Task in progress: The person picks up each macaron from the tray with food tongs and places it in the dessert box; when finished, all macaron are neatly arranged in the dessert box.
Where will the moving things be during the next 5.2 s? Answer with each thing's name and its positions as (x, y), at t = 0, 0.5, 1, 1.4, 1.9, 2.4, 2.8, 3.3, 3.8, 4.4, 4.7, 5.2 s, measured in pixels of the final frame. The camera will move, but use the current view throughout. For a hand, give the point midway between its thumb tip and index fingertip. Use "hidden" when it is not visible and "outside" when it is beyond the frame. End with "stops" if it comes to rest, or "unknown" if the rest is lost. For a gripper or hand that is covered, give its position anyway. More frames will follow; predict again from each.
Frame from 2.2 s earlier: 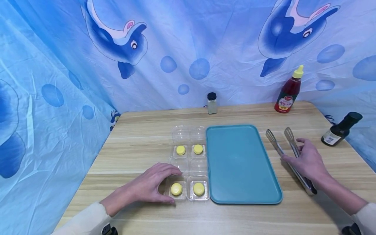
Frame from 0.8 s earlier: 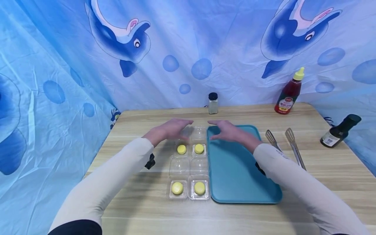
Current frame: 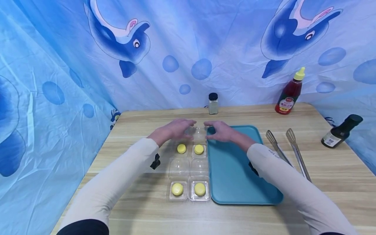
clear plastic dessert box lid: (199, 133) (200, 131) (200, 126) (200, 128) (201, 132) (201, 134) (200, 135) (199, 139) (199, 146) stops
left hand: (192, 130) (194, 128) (194, 126) (191, 126) (190, 132) (190, 130) (189, 134) (189, 140) (191, 146) stops
right hand: (202, 130) (203, 128) (204, 123) (204, 128) (206, 134) (208, 134) (203, 136) (200, 141) (201, 147) stops

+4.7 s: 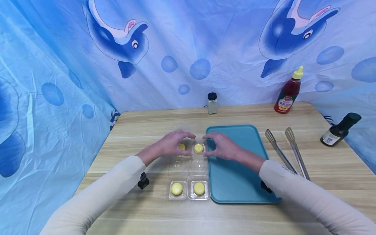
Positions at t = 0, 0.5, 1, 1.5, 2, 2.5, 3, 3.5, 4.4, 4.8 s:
left hand: (190, 147) (190, 147) (190, 148) (190, 149) (190, 149) (190, 151) (190, 152) (191, 151) (176, 128) (166, 129)
right hand: (200, 147) (200, 147) (200, 148) (199, 148) (199, 148) (199, 149) (199, 150) (199, 148) (192, 132) (187, 129)

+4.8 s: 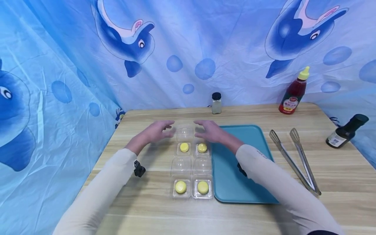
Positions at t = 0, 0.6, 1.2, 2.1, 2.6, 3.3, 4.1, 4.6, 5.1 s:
clear plastic dessert box lid: (184, 133) (184, 133) (184, 130) (183, 127) (186, 128) (186, 131) (185, 133) (184, 136) (184, 142)
left hand: (170, 128) (173, 131) (173, 128) (177, 127) (179, 130) (176, 130) (175, 133) (174, 137) (175, 142)
right hand: (191, 128) (187, 130) (186, 127) (187, 122) (190, 124) (191, 131) (185, 134) (184, 135) (184, 142)

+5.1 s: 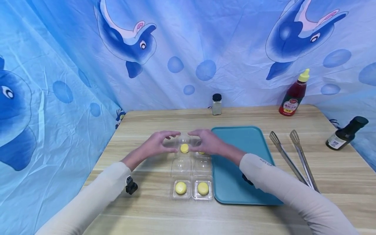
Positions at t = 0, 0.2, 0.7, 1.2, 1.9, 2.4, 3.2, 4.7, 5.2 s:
left hand: (175, 143) (175, 144) (175, 145) (175, 147) (176, 147) (178, 143) (192, 167) stops
right hand: (185, 143) (185, 144) (185, 146) (185, 146) (185, 147) (191, 146) (206, 165) stops

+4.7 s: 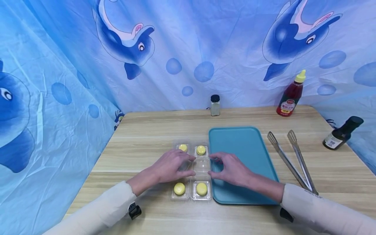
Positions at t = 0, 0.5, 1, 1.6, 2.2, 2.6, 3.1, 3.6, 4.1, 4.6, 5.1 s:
clear plastic dessert box lid: (201, 166) (202, 166) (202, 165) (202, 164) (202, 157) (203, 158) (204, 158) (205, 160) (203, 163) (202, 171) (202, 186)
left hand: (192, 168) (192, 169) (192, 167) (192, 167) (192, 159) (193, 160) (192, 160) (193, 161) (194, 166) (193, 174) (193, 188)
right hand: (206, 166) (206, 167) (206, 165) (206, 166) (206, 156) (208, 153) (212, 157) (212, 164) (205, 165) (203, 173) (203, 186)

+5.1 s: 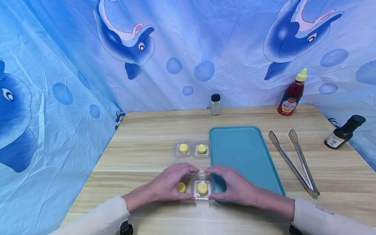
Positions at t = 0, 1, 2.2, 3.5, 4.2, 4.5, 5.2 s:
left hand: (194, 187) (193, 188) (194, 190) (166, 164) (166, 167) (165, 167) (170, 159)
right hand: (203, 186) (203, 188) (203, 190) (186, 168) (181, 167) (180, 167) (186, 159)

